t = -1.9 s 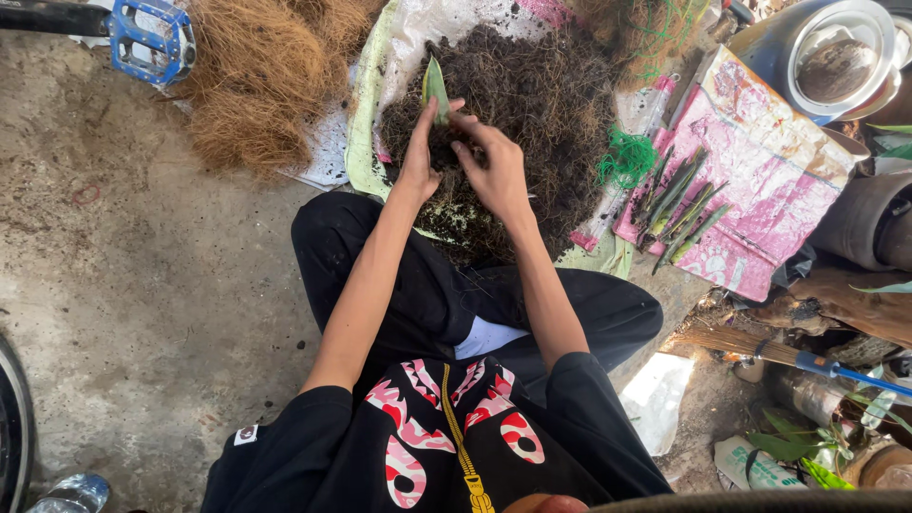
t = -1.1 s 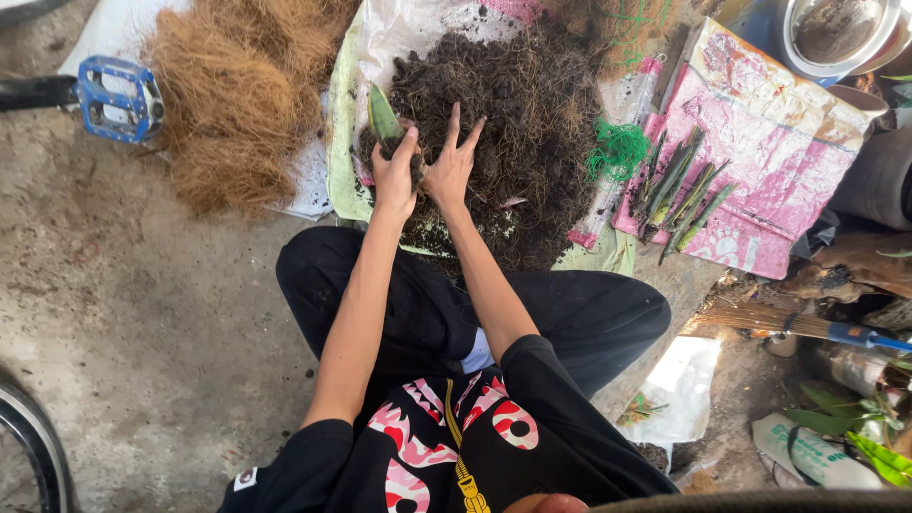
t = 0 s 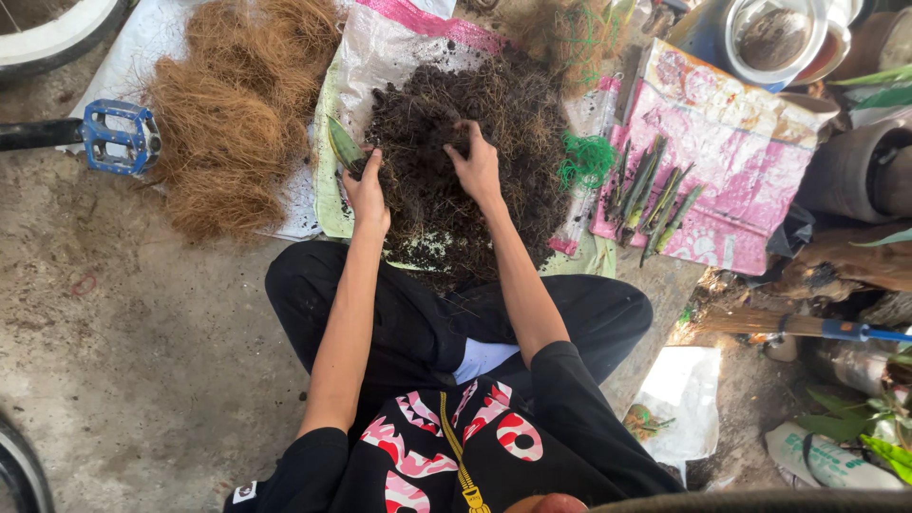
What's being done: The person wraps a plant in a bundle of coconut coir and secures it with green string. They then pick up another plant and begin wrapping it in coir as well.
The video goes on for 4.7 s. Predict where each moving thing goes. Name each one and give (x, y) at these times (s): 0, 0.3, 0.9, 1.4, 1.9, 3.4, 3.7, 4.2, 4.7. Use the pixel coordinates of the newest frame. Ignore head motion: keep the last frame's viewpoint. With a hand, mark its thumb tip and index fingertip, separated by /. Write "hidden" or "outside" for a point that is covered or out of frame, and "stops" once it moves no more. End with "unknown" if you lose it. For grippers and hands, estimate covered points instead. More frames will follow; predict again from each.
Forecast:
left hand: (377, 154)/(367, 151) (379, 155)/(371, 151) (379, 153)/(370, 148) (381, 151)/(373, 149) (381, 148)/(382, 138) (348, 140)/(366, 138) (350, 136)/(369, 136) stops
right hand: (448, 149)/(461, 129) (484, 129)/(491, 129) (501, 139)/(506, 135) (495, 140)/(501, 118) (421, 169)/(426, 140) (410, 192)/(425, 172) (432, 184)/(447, 168) (470, 177)/(464, 151) (466, 174)/(463, 157)

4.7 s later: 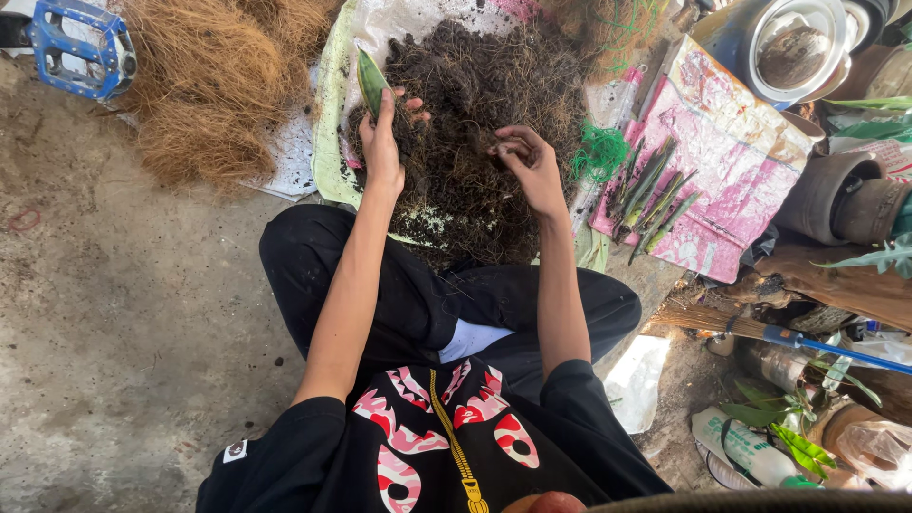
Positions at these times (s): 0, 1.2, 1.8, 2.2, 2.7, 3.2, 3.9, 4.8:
right hand: (499, 153)/(497, 133) (487, 149)/(511, 115) (508, 149)/(511, 130) (502, 169)/(520, 124) (491, 156)/(492, 149) (527, 153)/(526, 135) (570, 146)/(598, 110) (492, 171)/(496, 138)

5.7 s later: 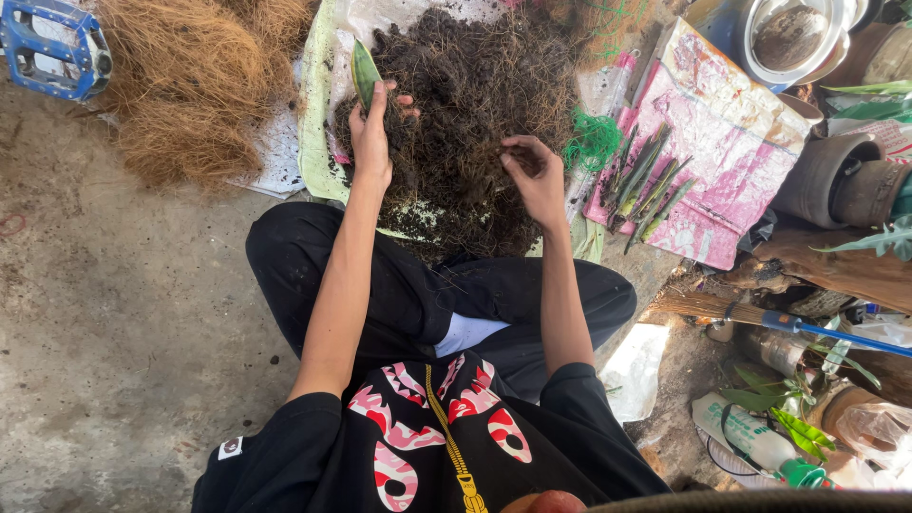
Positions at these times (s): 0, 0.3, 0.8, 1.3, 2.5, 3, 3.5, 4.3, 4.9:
snake plant cutting with soil and coir root ball: (370, 90) (371, 90) (377, 89) (371, 86) (386, 111) (418, 133) (381, 120) (389, 127) (437, 148)
left hand: (378, 86)/(393, 86) (377, 86)/(392, 85) (382, 86)/(399, 86) (380, 84)/(394, 84) (406, 115)/(410, 105) (409, 127)/(433, 125) (421, 130)/(403, 105) (416, 128)/(415, 113) (471, 173)/(445, 140)
right hand: (502, 161)/(504, 145) (539, 133)/(537, 119) (466, 169)/(492, 125) (497, 159)/(496, 151) (468, 153)/(484, 131) (450, 168)/(455, 135) (489, 153)/(491, 135) (474, 145)/(457, 120) (459, 140)/(424, 138)

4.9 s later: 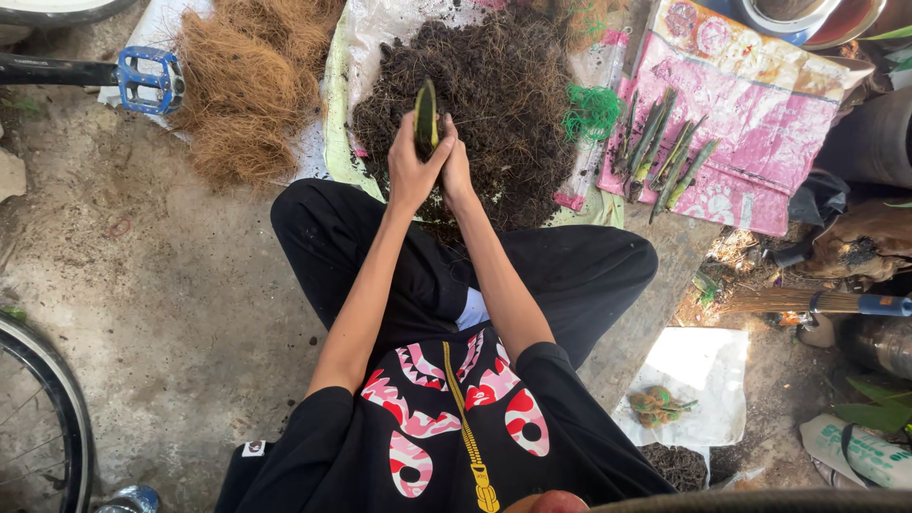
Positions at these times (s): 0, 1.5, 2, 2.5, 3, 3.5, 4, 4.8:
snake plant cutting with soil and coir root ball: (426, 128) (396, 125) (402, 129) (405, 127) (375, 131) (377, 133) (391, 122) (416, 124)
left hand: (451, 140)/(428, 116) (412, 126)/(399, 108) (421, 134)/(409, 116) (398, 124)/(419, 120) (395, 124)/(381, 124) (392, 128)/(383, 121) (406, 121)/(407, 117) (406, 115)/(426, 122)
right hand: (449, 123)/(421, 128) (467, 126)/(480, 116) (460, 129)/(472, 118) (426, 154)/(421, 121) (444, 140)/(442, 130) (421, 175)/(419, 113) (451, 167)/(449, 140) (441, 123)/(448, 100)

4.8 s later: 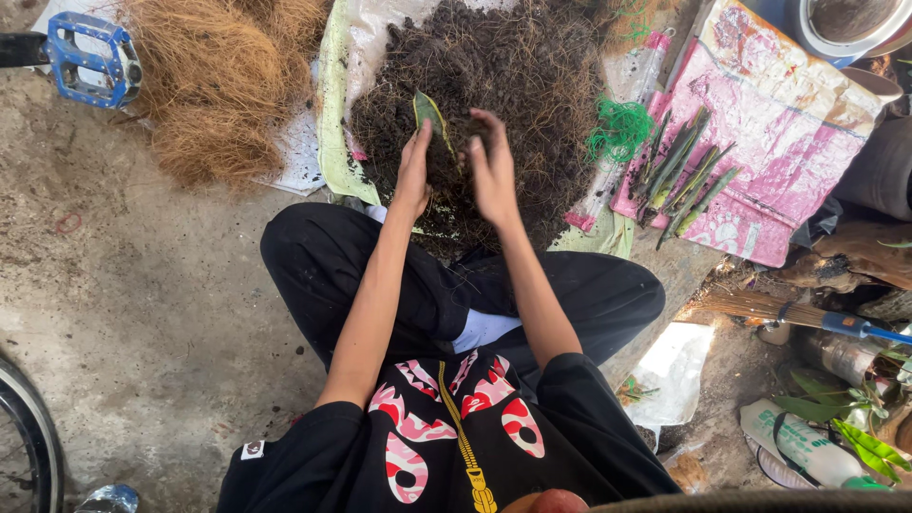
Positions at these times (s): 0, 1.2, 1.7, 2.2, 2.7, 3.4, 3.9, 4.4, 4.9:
snake plant cutting with soil and coir root ball: (435, 133) (407, 128) (405, 129) (394, 125) (410, 121) (414, 121) (409, 129) (400, 128) (396, 123)
left hand: (425, 124)/(445, 128) (433, 139)/(410, 116) (427, 134)/(416, 120) (421, 145)/(384, 123) (417, 127)/(415, 117) (392, 127)/(420, 120) (432, 135)/(427, 124) (427, 138)/(415, 124) (433, 143)/(406, 113)
right hand: (468, 142)/(476, 113) (477, 138)/(482, 137) (448, 172)/(441, 137) (458, 153)/(466, 112) (472, 153)/(474, 145) (443, 156)/(447, 129) (437, 160)/(450, 116) (440, 175)/(450, 127) (461, 174)/(464, 160)

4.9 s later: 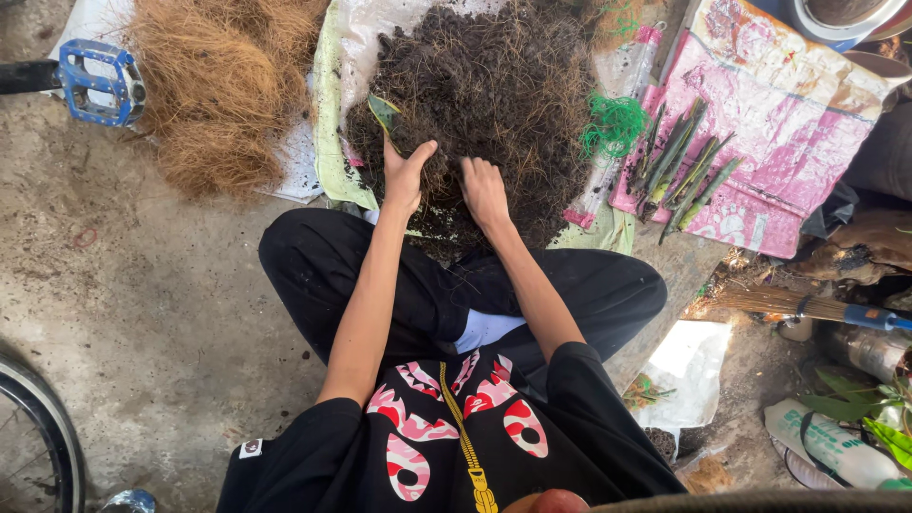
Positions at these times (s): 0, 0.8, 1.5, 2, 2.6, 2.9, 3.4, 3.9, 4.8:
snake plant cutting with soil and coir root ball: (396, 128) (426, 157) (476, 165) (484, 173) (466, 162) (474, 169) (472, 181) (466, 159) (381, 147)
left hand: (431, 145)/(406, 118) (418, 156)/(449, 140) (507, 185)/(463, 146) (522, 182)/(499, 178) (508, 168)/(481, 148) (508, 168)/(504, 160) (506, 174)/(498, 176) (501, 183)/(482, 139) (403, 141)/(355, 132)
right hand: (463, 176)/(465, 162) (443, 200)/(445, 156) (514, 160)/(483, 145) (525, 153)/(484, 142) (509, 162)/(474, 139) (518, 155)/(481, 141) (509, 147)/(474, 140) (514, 157)/(470, 140) (459, 174)/(477, 103)

